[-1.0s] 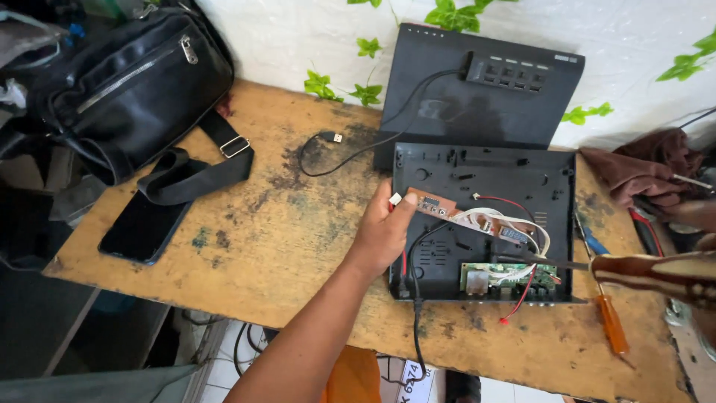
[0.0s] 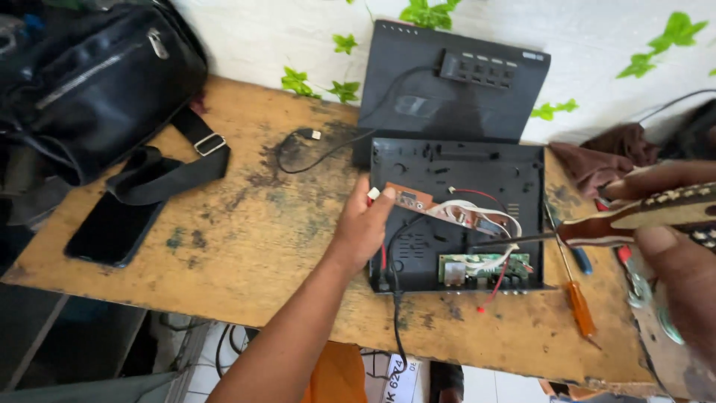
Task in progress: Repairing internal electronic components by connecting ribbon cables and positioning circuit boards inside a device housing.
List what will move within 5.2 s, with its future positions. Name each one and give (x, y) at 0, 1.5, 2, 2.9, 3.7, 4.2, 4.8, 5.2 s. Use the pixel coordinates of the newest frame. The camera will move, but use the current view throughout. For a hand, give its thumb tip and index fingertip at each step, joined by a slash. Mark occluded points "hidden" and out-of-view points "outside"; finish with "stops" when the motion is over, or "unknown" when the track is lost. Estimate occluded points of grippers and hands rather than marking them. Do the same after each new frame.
screwdriver with patterned brown and cream handle: (610, 227) (651, 298) (658, 311) (697, 337) (668, 332) (679, 342) (660, 290) (643, 299)
long brown circuit board with white ribbon cables: (443, 212) (444, 223) (442, 219) (433, 215) (445, 214) (440, 211) (457, 221) (460, 227)
left hand: (391, 187)/(396, 176) (397, 208)/(378, 176) (492, 260)/(498, 236) (455, 253)/(468, 253) (471, 256)/(479, 261) (469, 253)/(470, 260) (418, 214)/(395, 196) (451, 231)/(468, 231)
right hand: (636, 218)/(647, 168) outside/(667, 298) outside/(681, 311) outside (711, 369)/(704, 338) (671, 393)/(666, 345) (699, 290)/outside (696, 320)/(650, 287)

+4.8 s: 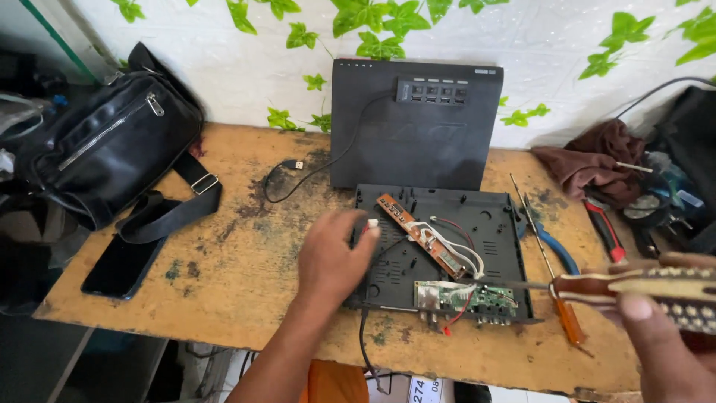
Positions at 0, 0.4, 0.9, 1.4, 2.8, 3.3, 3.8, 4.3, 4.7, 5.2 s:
screwdriver with patterned brown and cream handle: (599, 290) (594, 301) (595, 303) (583, 302) hidden (522, 237) (502, 228) (509, 218) (511, 211) (520, 211)
long brown circuit board with white ribbon cables: (422, 235) (428, 241) (440, 239) (445, 243) (432, 240) stops
left hand: (380, 232)/(363, 216) (418, 246)/(437, 244) (435, 242)/(438, 248) (451, 267)/(451, 248) (435, 316)/(443, 295) (436, 319)/(444, 295) (415, 291)/(437, 275) (425, 269)/(454, 273) (427, 267)/(450, 276) (431, 264)/(439, 268)
right hand: (630, 288)/(660, 263) (638, 319)/(606, 287) (635, 312)/(605, 297) (621, 317)/(642, 278) unknown

